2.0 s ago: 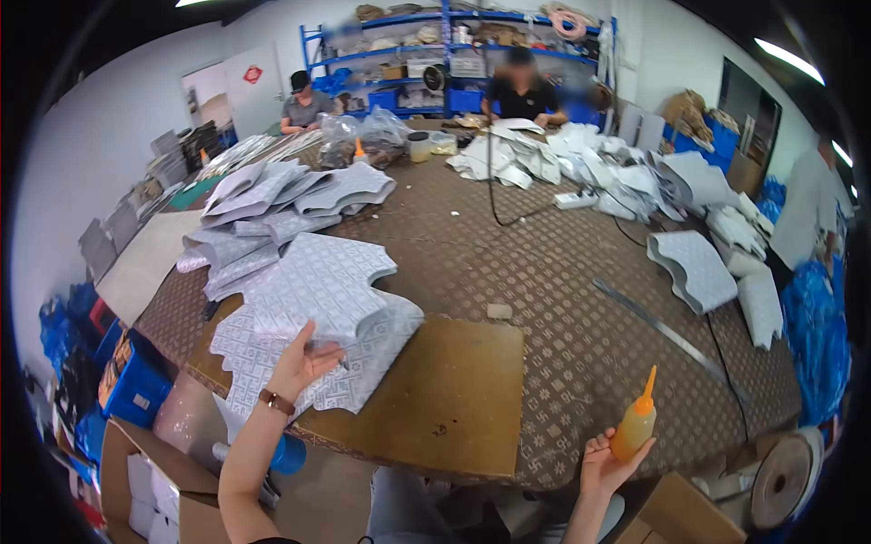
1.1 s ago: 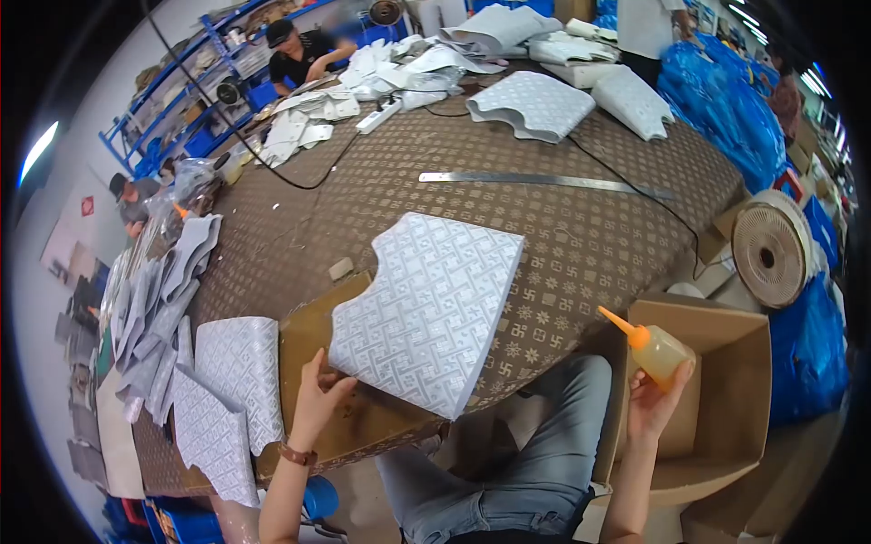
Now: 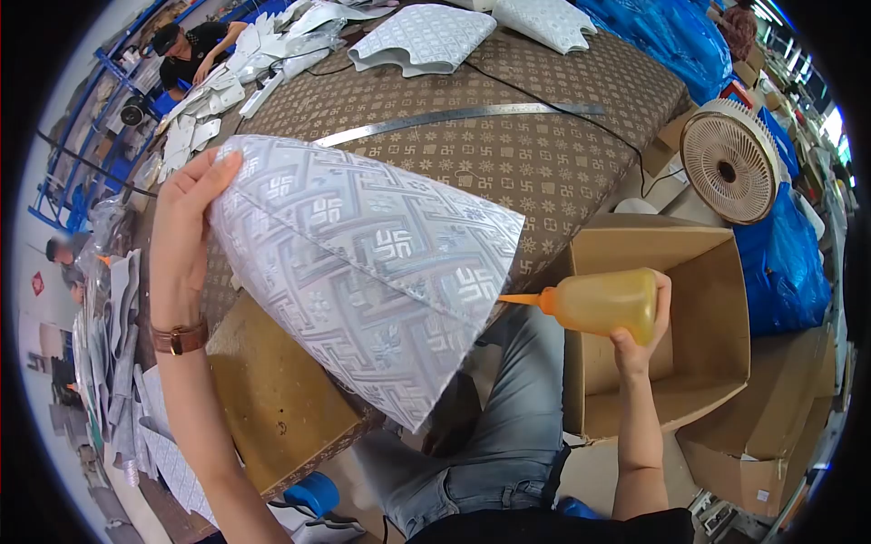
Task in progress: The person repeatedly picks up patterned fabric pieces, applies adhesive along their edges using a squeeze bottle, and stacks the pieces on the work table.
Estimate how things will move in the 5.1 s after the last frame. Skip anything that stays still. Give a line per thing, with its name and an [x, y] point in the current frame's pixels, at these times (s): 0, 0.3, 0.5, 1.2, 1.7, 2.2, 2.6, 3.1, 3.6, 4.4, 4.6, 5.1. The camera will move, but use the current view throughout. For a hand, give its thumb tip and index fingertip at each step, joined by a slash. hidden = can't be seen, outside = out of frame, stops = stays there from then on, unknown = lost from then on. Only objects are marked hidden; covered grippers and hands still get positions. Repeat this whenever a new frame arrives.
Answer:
glue squeeze bottle with orange nozzle: [596, 303] [584, 301] [580, 300] [554, 335] [597, 300] [601, 264] [564, 333] [536, 388] [579, 344] [571, 349] [555, 357] [605, 278]
silver patterned fabric piece: [374, 265] [391, 271] [385, 273] [380, 285] [410, 288] [409, 289] [412, 293] [411, 297] [429, 220] [365, 321] [362, 321] [401, 293]
left hand: [235, 156]/[251, 154] [291, 206]/[301, 204] [285, 213]/[295, 211] [271, 242]/[282, 229] [297, 332]/[302, 315] [299, 329]/[304, 315] [300, 329]/[305, 315] [317, 255]/[299, 225] [361, 73]/[355, 69] [244, 239]/[241, 233] [237, 250]/[226, 204] [300, 333]/[291, 300]
right hand: [613, 335]/[641, 273] [593, 332]/[627, 276] [592, 325]/[619, 276] [581, 336]/[579, 311] [628, 301]/[620, 281] [629, 267]/[628, 249] [589, 328]/[584, 314] [567, 373]/[542, 371] [617, 335]/[591, 326] [594, 363]/[600, 333] [592, 351]/[581, 336] [633, 277]/[628, 266]

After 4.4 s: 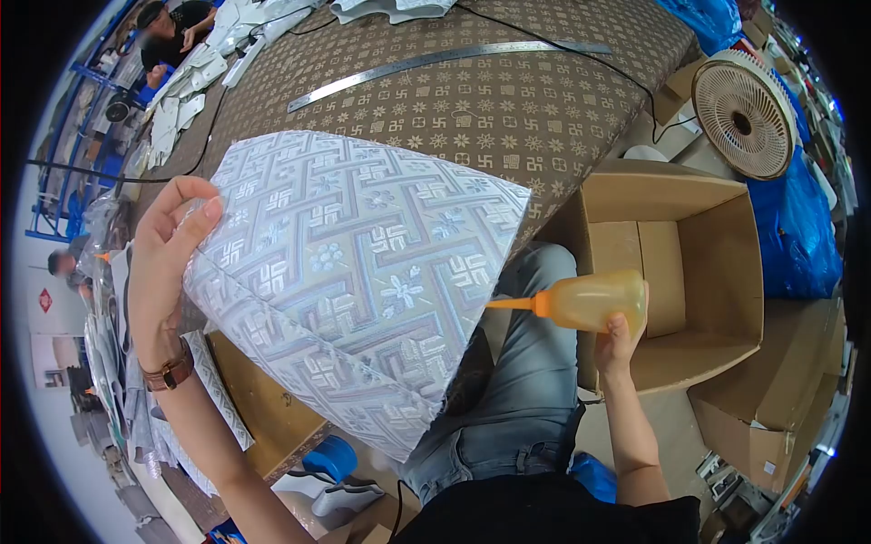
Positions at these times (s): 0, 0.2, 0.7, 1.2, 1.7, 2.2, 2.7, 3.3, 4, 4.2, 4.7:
glue squeeze bottle with orange nozzle: [588, 302] [570, 311] [623, 223] [611, 220] [537, 345] [615, 99] [609, 96] [602, 102] [622, 168] [640, 182] [683, 236]
silver patterned fabric piece: [357, 279] [353, 279] [401, 245] [402, 248] [403, 251] [319, 110] outside stops
silver patterned fabric piece: [189, 456] [189, 456] [189, 456] [189, 456] [189, 456] [189, 456] [189, 456] [172, 474] [185, 466] [155, 461] [87, 392]
left hand: [212, 204]/[212, 199] [200, 217]/[192, 171] [293, 299]/[283, 263] unknown
right hand: [613, 318]/[618, 284] [610, 305]/[598, 287] [655, 223]/[648, 211] [635, 217]/[636, 208] [575, 323]/[559, 300] [649, 118]/[602, 100] [647, 114]/[597, 100] [626, 112]/[593, 99] [649, 178]/[610, 171] [671, 197]/[629, 188] [729, 254]/[700, 214]

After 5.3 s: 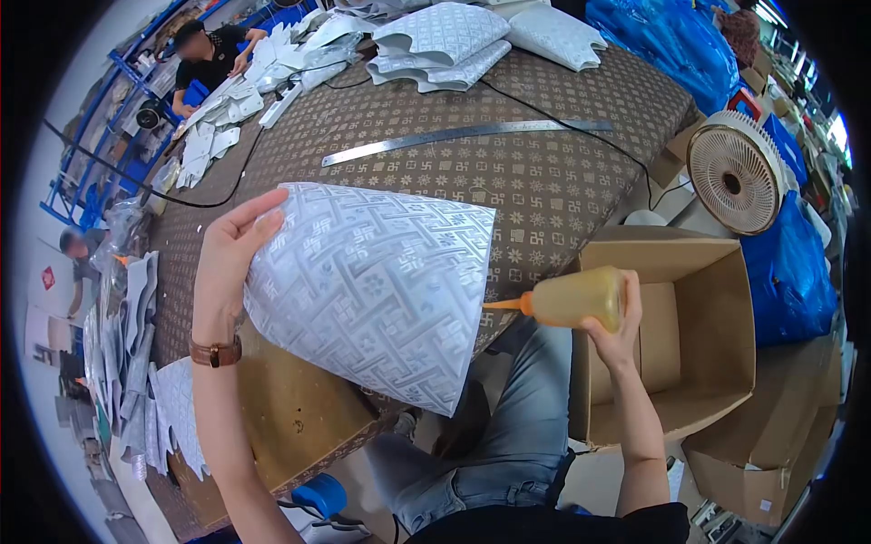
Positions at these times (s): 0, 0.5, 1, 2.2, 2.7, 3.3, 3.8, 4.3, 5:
glue squeeze bottle with orange nozzle: [574, 299] [562, 298] [546, 345] [563, 314] [543, 373] [566, 345] [584, 321] [579, 342] [614, 291]
silver patterned fabric piece: [374, 288] [370, 301] [369, 321] [406, 297] [407, 301] [409, 283] [377, 300] [378, 310] [412, 306]
left hand: [280, 216]/[285, 196] [275, 265]/[277, 240] [268, 311]/[266, 277] [314, 354]/[312, 333] [303, 300]/[280, 270] [369, 155]/[350, 149] [244, 172]/[240, 182] [264, 214]/[263, 204] [303, 337]/[295, 307]
right hand: [582, 320]/[608, 275] [575, 313]/[589, 278] [571, 345]/[564, 319] [584, 309]/[583, 295] [565, 370]/[556, 351] unknown

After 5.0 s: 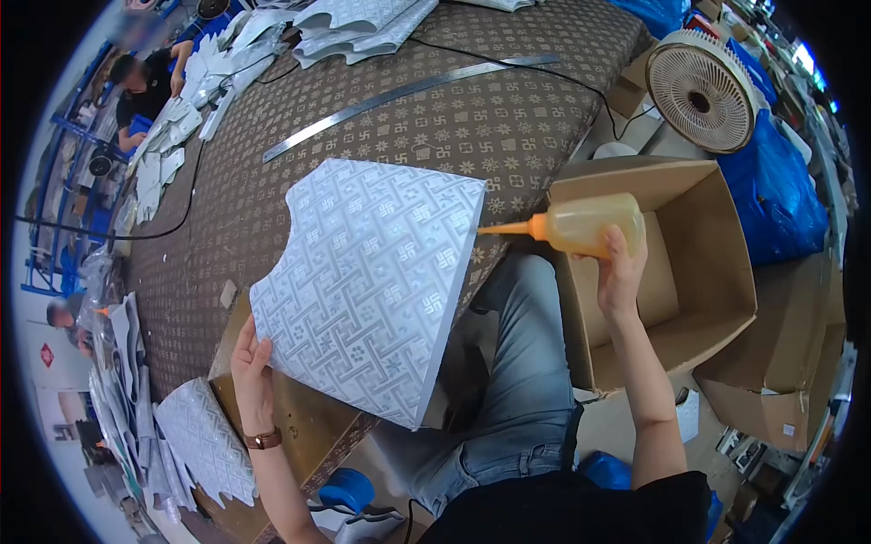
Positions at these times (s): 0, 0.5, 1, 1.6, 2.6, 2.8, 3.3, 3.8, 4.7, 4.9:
glue squeeze bottle with orange nozzle: [587, 226] [570, 213] [522, 320] [571, 244] [553, 93] [557, 91] [551, 90] [512, 191] [581, 243] [599, 246]
silver patterned fabric piece: [374, 283] [376, 284] [374, 289] [376, 286] [188, 120] outside [363, 3] stops
silver patterned fabric piece: [204, 438] [204, 438] [204, 438] [204, 438] [204, 438] [204, 438] [204, 438] [204, 438] [158, 399] [171, 323]
left hand: [268, 341]/[258, 312] [272, 338]/[265, 312] [275, 339]/[265, 314] [265, 386]/[244, 374] [173, 100]/[144, 93] outside [288, 292]/[288, 276] [258, 525]/[266, 524] [164, 466]/[170, 458] [102, 456]/[102, 437]
right hand: [613, 225]/[609, 215] [592, 212]/[594, 198] [543, 314]/[537, 300] [596, 240]/[582, 230] [591, 99]/[553, 90] [595, 98]/[556, 90] [586, 99]/[549, 96] [544, 200]/[501, 186] [620, 262]/[590, 238] [634, 276]/[607, 236]

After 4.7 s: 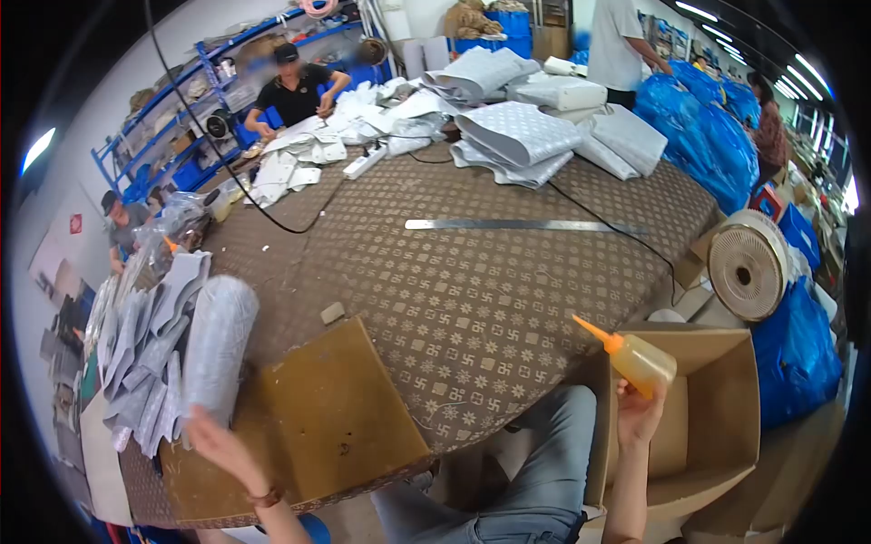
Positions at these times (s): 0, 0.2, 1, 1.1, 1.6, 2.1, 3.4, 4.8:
glue squeeze bottle with orange nozzle: [640, 363] [651, 365] [622, 377] [619, 375] [607, 388] [579, 420] [589, 404] [597, 395]
silver patterned fabric piece: [218, 351] [294, 302] [475, 345] [472, 347] [465, 353] [460, 358] [453, 361] [426, 340]
left hand: [197, 406]/[203, 403] [154, 348]/[164, 335] [448, 255]/[445, 261] [442, 258]/[441, 263] [428, 269]/[430, 271] [412, 281]/[416, 281] [384, 368]/[374, 345] [393, 218]/[373, 231]
right hand: [662, 377]/[645, 362] [670, 384]/[657, 361] [627, 397]/[648, 364] [621, 393]/[643, 362] [624, 396]/[629, 379] [605, 415]/[591, 410] [610, 397]/[603, 393] [612, 404]/[618, 388]

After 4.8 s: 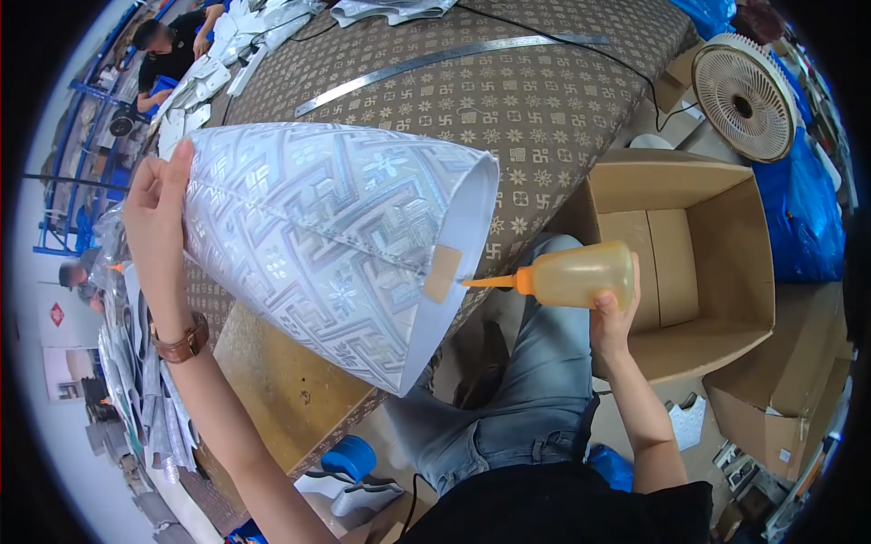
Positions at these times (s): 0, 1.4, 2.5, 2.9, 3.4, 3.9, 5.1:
glue squeeze bottle with orange nozzle: [576, 276] [591, 259] [623, 120] [583, 95] [536, 92] [258, 247] [252, 241]
silver patterned fabric piece: [340, 242] [369, 303] [305, 233] outside outside stops
left hand: [181, 150]/[176, 177] [261, 331]/[263, 313] [169, 285]/[172, 259] outside [229, 317]/[204, 304] [185, 386]/[165, 381] [187, 413]/[172, 401]
right hand: [599, 293]/[605, 258] [616, 271]/[623, 242] [651, 141]/[597, 132] [624, 112]/[568, 102] [567, 102]/[516, 109] [270, 224]/[268, 261] [263, 220]/[258, 257]

